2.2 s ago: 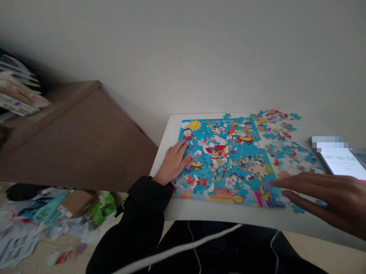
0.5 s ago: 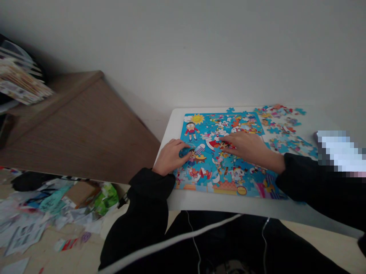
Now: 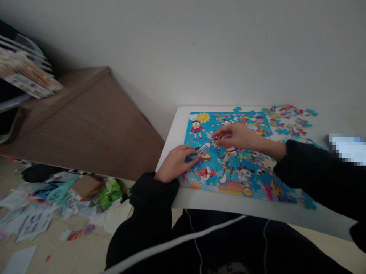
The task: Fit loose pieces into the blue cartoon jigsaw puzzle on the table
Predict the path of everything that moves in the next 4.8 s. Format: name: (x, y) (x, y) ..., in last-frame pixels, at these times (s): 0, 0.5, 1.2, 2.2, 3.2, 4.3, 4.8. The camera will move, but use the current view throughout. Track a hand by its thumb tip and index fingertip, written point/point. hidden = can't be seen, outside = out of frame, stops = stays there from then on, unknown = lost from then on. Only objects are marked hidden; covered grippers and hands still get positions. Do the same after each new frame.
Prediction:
jigsaw piece with dark cartoon hair: (213, 142) (198, 146) (198, 152) stops
blue and pink jigsaw piece: hidden hidden hidden hidden hidden (198, 159) (186, 178)
blue jigsaw piece with cartoon face: hidden hidden hidden hidden (324, 187) (245, 169) (237, 165)
left hand: (198, 159)/(199, 154) (193, 156)/(192, 157) (187, 159)/(192, 153) (188, 178)/(195, 168) (233, 165)/(230, 160) (204, 161)/(204, 154) (193, 178)/(195, 171)
right hand: (215, 143)/(211, 139) (201, 144)/(195, 143) (210, 154)/(200, 156) (300, 166)/(288, 162) (328, 191)/(318, 177) (244, 174)/(238, 176) (228, 184)/(212, 178)

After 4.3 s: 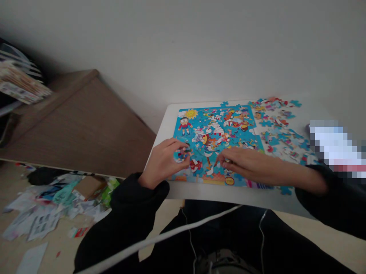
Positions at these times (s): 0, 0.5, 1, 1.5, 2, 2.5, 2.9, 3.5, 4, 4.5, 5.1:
blue and pink jigsaw piece: (182, 155) (173, 172) (180, 170) (179, 166) hidden hidden hidden hidden hidden hidden hidden
blue jigsaw piece with cartoon face: (224, 161) (218, 158) (213, 155) (195, 145) (186, 151) (185, 146) (186, 147) (186, 147) (186, 147) (205, 144) (232, 139)
left hand: (188, 156)/(188, 149) (180, 172)/(182, 165) (185, 170)/(186, 163) (177, 173)/(178, 166) (189, 171)/(191, 165) (190, 169)/(188, 159) (193, 170)/(188, 157) (191, 172)/(191, 165) (191, 171)/(190, 160) (173, 164)/(176, 158) (181, 156)/(183, 152)
right hand: (222, 165)/(219, 168) (211, 176)/(198, 171) (215, 164)/(214, 163) (196, 149)/(192, 149) (186, 149)/(184, 150) (183, 142)/(182, 141) (186, 145)/(184, 145) (186, 146)/(184, 146) (186, 145)/(184, 146) (188, 166)/(186, 161) (232, 143)/(229, 142)

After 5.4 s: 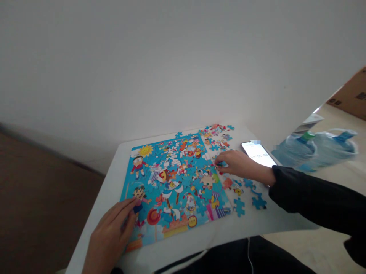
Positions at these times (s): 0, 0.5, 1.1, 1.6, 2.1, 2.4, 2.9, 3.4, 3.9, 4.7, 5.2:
blue jigsaw piece with cartoon face: (219, 163) hidden hidden (221, 163) (216, 165) (174, 193) (147, 201) (145, 203) (142, 204) stops
left hand: (135, 214)/(139, 204) (136, 213)/(140, 202) (136, 214)/(141, 202) (138, 213)/(142, 200) (134, 212)/(138, 201) (131, 212)/(138, 200) (133, 215)/(141, 198) (129, 215)/(140, 199) (135, 212)/(139, 204) (126, 213)/(136, 202) (121, 215)/(131, 202)
right hand: (218, 168)/(215, 167) (229, 132)/(226, 131) (224, 139)/(222, 135) (221, 171)/(215, 162) (215, 172)/(211, 165) (173, 202)/(169, 194) (149, 207)/(146, 200) (147, 209)/(144, 202) (146, 207)/(143, 204) (150, 210)/(148, 208) (149, 210)/(145, 209)

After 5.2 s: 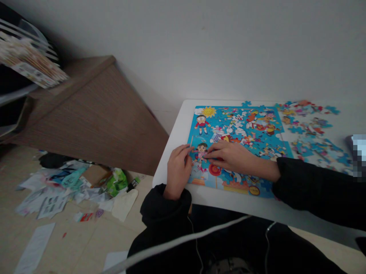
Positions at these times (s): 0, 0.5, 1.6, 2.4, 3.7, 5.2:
blue jigsaw piece with cartoon face: (204, 155) hidden (272, 150) hidden (205, 149) (207, 148)
left hand: (187, 155)/(194, 148) (185, 155)/(195, 150) (196, 157)/(201, 152) (197, 157)/(202, 152) (183, 159)/(189, 154) (196, 161)/(197, 157)
right hand: (210, 161)/(204, 158) (196, 170)/(194, 174) (268, 153)/(262, 148) (284, 178)/(276, 171) (201, 152)/(204, 151) (208, 152)/(206, 148)

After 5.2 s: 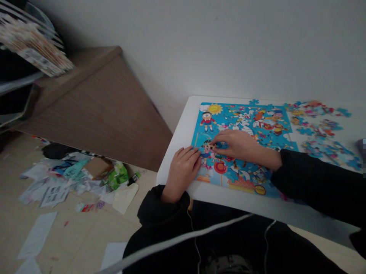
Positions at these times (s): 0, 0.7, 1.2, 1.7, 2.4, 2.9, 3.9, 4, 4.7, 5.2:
blue jigsaw piece with cartoon face: (212, 145) (213, 147) (210, 146) (206, 147) stops
left hand: (201, 158)/(202, 154) (199, 159)/(202, 154) (200, 159)/(202, 158) (201, 159)/(202, 159) (205, 161)/(198, 155) (199, 165)/(206, 162) (201, 159)/(201, 157) (197, 157)/(201, 157) (192, 152)/(196, 150) (192, 157)/(200, 150)
right hand: (214, 149)/(211, 145) (218, 151)/(214, 149) (213, 150)/(208, 148) (209, 149)/(205, 147) (206, 151)/(204, 148) (208, 151)/(205, 148) (208, 151)/(204, 148) (209, 151)/(205, 147) (209, 153)/(203, 151) (209, 154)/(205, 153)

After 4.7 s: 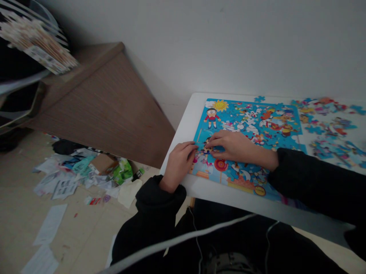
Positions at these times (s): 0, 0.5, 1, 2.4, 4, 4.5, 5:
left hand: (195, 150)/(198, 148) (194, 155)/(203, 148) (193, 155)/(202, 149) (196, 155)/(202, 148) (194, 150)/(198, 146) (198, 151)/(198, 144) (206, 171)/(207, 167)
right hand: (212, 152)/(206, 149) (211, 152)/(208, 151) (209, 151)/(206, 149) (222, 163)/(222, 161) (287, 255)/(241, 220) unknown

